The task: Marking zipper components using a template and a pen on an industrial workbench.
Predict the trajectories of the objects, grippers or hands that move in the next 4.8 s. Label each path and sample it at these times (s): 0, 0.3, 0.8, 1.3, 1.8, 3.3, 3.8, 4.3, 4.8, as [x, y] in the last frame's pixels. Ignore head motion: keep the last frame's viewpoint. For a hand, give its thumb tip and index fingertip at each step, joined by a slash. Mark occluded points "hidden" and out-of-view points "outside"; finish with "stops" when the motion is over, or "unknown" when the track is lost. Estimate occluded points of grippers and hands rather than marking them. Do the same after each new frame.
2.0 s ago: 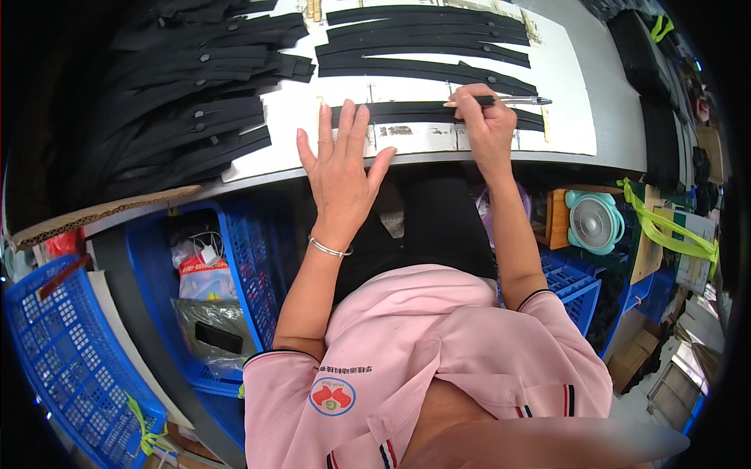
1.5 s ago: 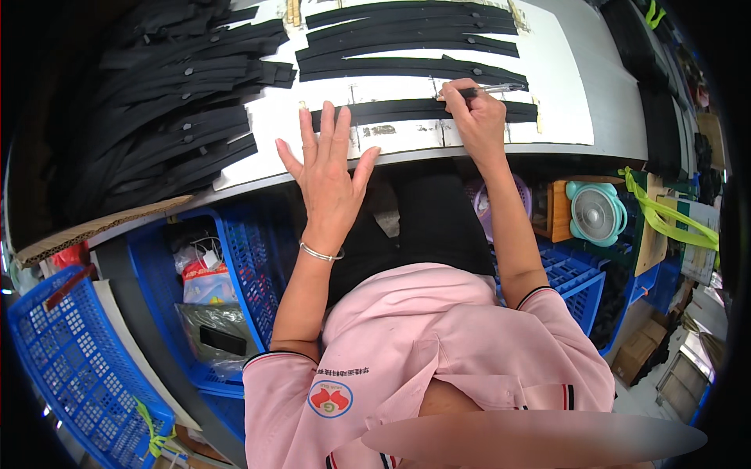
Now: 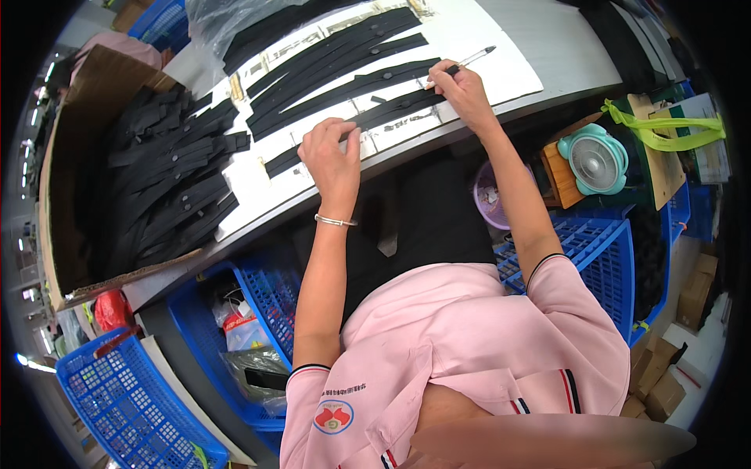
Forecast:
clear pen with black grip: [460, 66] [451, 69] [451, 74] [447, 71] [476, 75] [412, 115] [469, 131] [464, 119] [333, 115]
black zipper: [343, 93] [343, 93] [343, 93] [343, 93] [321, 69] stops
black zipper: [359, 122] [359, 126] [360, 127] [358, 125] [340, 86] [335, 94] stops
black zipper: hidden hidden hidden hidden hidden [282, 167] [350, 129] stops
left hand: [358, 132]/[354, 129] [409, 104]/[406, 99] [415, 106]/[413, 98] [417, 105]/[413, 95] [394, 86]/[376, 63] [365, 161]/[325, 134] [352, 174]/[311, 147] [330, 183]/[288, 162] [332, 181]/[294, 157]
right hand: [431, 73]/[429, 81] [427, 74]/[426, 84] [425, 78]/[426, 85] [428, 85]/[429, 93] [447, 77]/[441, 83] [392, 114]/[386, 97] [449, 111]/[440, 93] [428, 97]/[424, 79] [303, 133]/[309, 136]

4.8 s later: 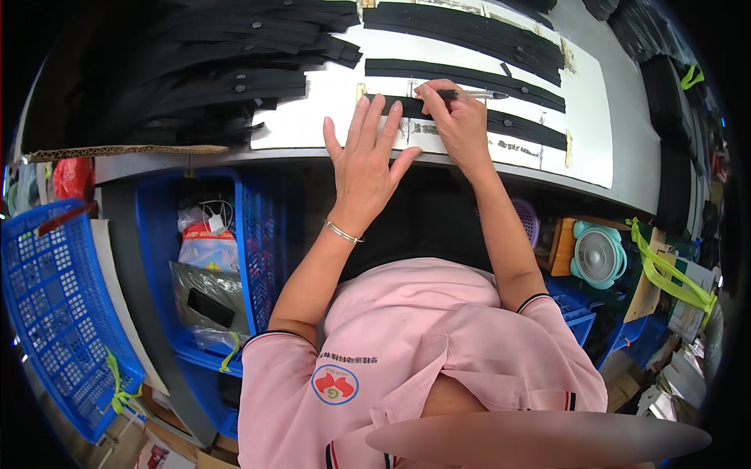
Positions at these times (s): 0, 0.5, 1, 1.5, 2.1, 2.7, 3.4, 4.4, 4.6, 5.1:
clear pen with black grip: [461, 95] [454, 98] [445, 95] [447, 120] [491, 126] [490, 127] [539, 144] [519, 120] [517, 123] [506, 130]
left hand: [415, 152]/[396, 106] [416, 153]/[400, 110] [414, 150]/[399, 105] [419, 147]/[397, 104] [419, 144]/[398, 101] [456, 117]/[455, 107] [460, 123]/[466, 118] [470, 126]/[467, 119] stops
right hand: [422, 91]/[420, 95] [418, 95]/[419, 98] [414, 101]/[414, 106] [433, 110]/[430, 93] [476, 115]/[475, 97] [467, 121]/[486, 99] [514, 107]/[512, 94] [488, 113]/[490, 114] [489, 121]/[489, 122] [488, 123]/[490, 126]

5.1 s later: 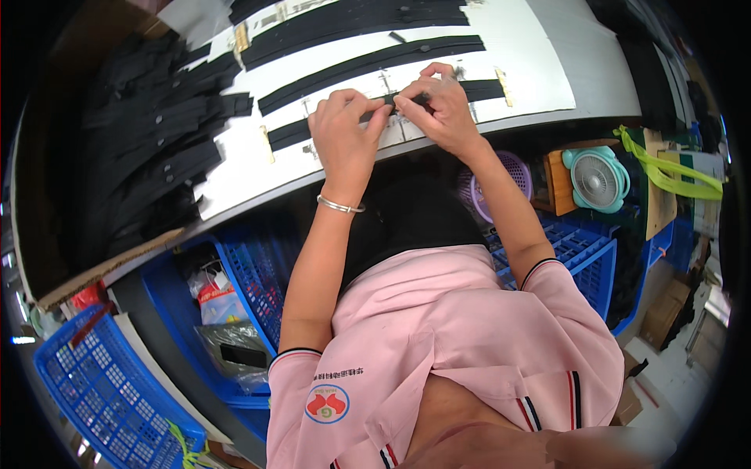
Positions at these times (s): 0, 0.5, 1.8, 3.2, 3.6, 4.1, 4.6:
clear pen with black grip: [420, 100] [491, 134] [497, 75] [529, 80] [521, 79] [508, 81] [481, 137]
black zipper: [370, 62] [370, 62] [370, 62] [357, 32] stops
black zipper: [385, 106] [381, 106] [376, 110] [368, 54] [372, 60] stops
black zipper: hidden hidden hidden hidden hidden [276, 138] [362, 101]
left hand: [386, 112]/[378, 108] [382, 112]/[373, 110] [442, 99]/[441, 92] [427, 75]/[411, 47] [232, 168]/[230, 135] [368, 119]/[361, 96] [397, 145]/[378, 102]
right hand: [398, 103]/[403, 104] [477, 103]/[485, 83] [468, 74]/[464, 74] [496, 72]/[487, 77] [489, 74]/[481, 77] [484, 71]/[482, 62] [473, 111]/[477, 86]

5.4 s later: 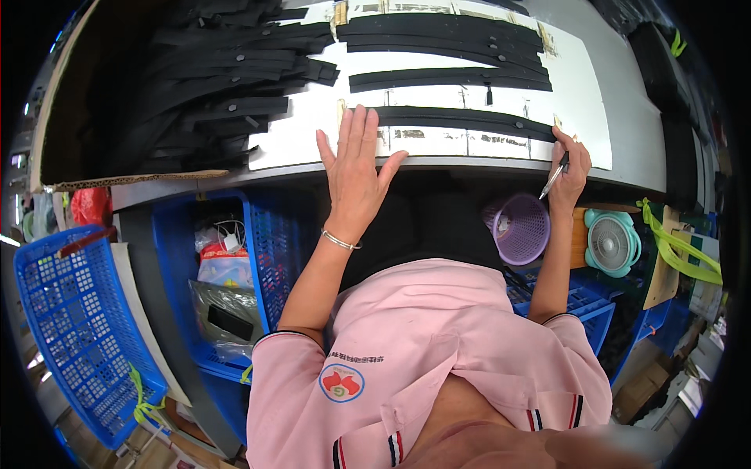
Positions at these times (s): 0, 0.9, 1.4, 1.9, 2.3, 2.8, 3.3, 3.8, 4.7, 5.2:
clear pen with black grip: [556, 172] [431, 99] [427, 101] [504, 106] [499, 102] [499, 104] [493, 105] [568, 121] [558, 122] [550, 118]
left hand: [402, 154]/[372, 114] [408, 154]/[375, 115] [407, 154]/[375, 114] [405, 154]/[373, 115] [402, 155]/[373, 116] [455, 128]/[453, 118] unknown
right hand: [554, 144]/[558, 130] [396, 103]/[401, 107] [395, 111]/[397, 119] [463, 100]/[458, 107] [469, 98]/[469, 106] [468, 98]/[469, 105] [469, 108]/[469, 115] [544, 109]/[536, 116] [534, 112]/[527, 118] [528, 117]/[523, 126]

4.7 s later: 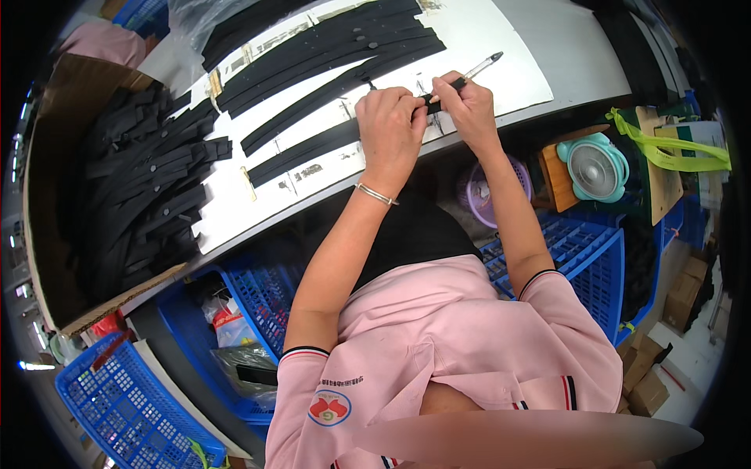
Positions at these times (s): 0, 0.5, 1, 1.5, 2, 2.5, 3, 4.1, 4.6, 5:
clear pen with black grip: [466, 77] [456, 78] [485, 80] [484, 78] [466, 80] [416, 65] [282, 170] [453, 100] [515, 103] [528, 102]
black zipper: [340, 84] [340, 84] [328, 56] [332, 72] stops
black zipper: [354, 129] [351, 129] [334, 83] [343, 107] [366, 115] [363, 51] [360, 59] stops
black zipper: hidden hidden hidden hidden [176, 186] [179, 186] [187, 185] [318, 115] [363, 119] [378, 123]
black zipper: hidden hidden hidden hidden hidden hidden hidden [244, 136] [260, 134] [258, 133]
left hand: [423, 110]/[420, 104] [420, 115]/[418, 102] [388, 97]/[376, 70] [194, 149]/[177, 138] [224, 179]/[194, 167] [225, 181]/[198, 164] [246, 160]/[231, 139] [295, 162]/[277, 140] [334, 172]/[307, 143] [329, 184]/[298, 159]
right hand: [433, 80]/[432, 90] [431, 89]/[432, 100] [450, 80]/[444, 89] [449, 79]/[444, 87] [445, 75]/[436, 67] [391, 55]/[402, 38] [267, 172]/[257, 154] [420, 106]/[413, 105] [475, 104]/[473, 100] [490, 102]/[486, 97]

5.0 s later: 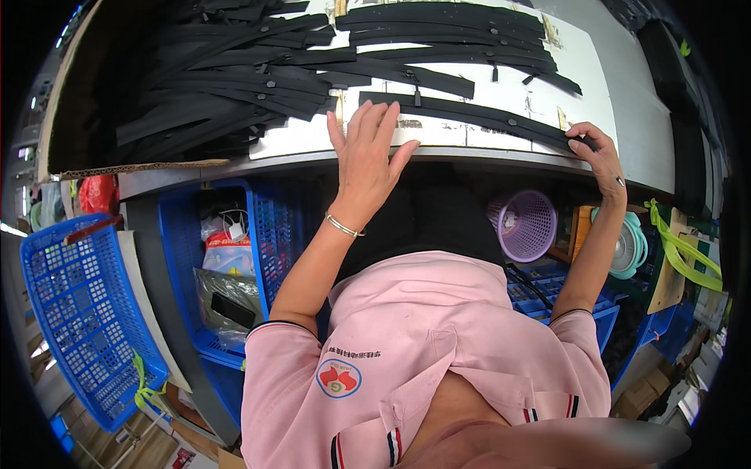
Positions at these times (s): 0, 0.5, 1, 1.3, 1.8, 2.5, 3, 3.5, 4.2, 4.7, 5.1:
clear pen with black grip: [601, 158] [593, 151] [571, 167] [547, 174] [480, 106] [437, 90] [433, 94] [490, 99] [509, 121] [509, 120] [510, 95]
black zipper: [479, 115] [460, 115] [454, 108] stops
left hand: [413, 147]/[395, 110] [392, 150]/[372, 112] [384, 151]/[364, 112] [386, 150]/[364, 112] [395, 149]/[371, 111] [403, 148]/[375, 111] [402, 148]/[375, 110] [400, 148]/[373, 111] [397, 149]/[372, 110] [456, 112]/[457, 99] [455, 112]/[454, 102]
right hand: [571, 144]/[569, 139] [564, 136]/[563, 130] [568, 141]/[574, 133] [553, 146]/[555, 134] [439, 97]/[434, 94] [398, 94]/[402, 95] [398, 104]/[401, 108] [450, 94]/[447, 98] [475, 103]/[475, 95] [475, 103]/[474, 93] [476, 95]/[478, 104]

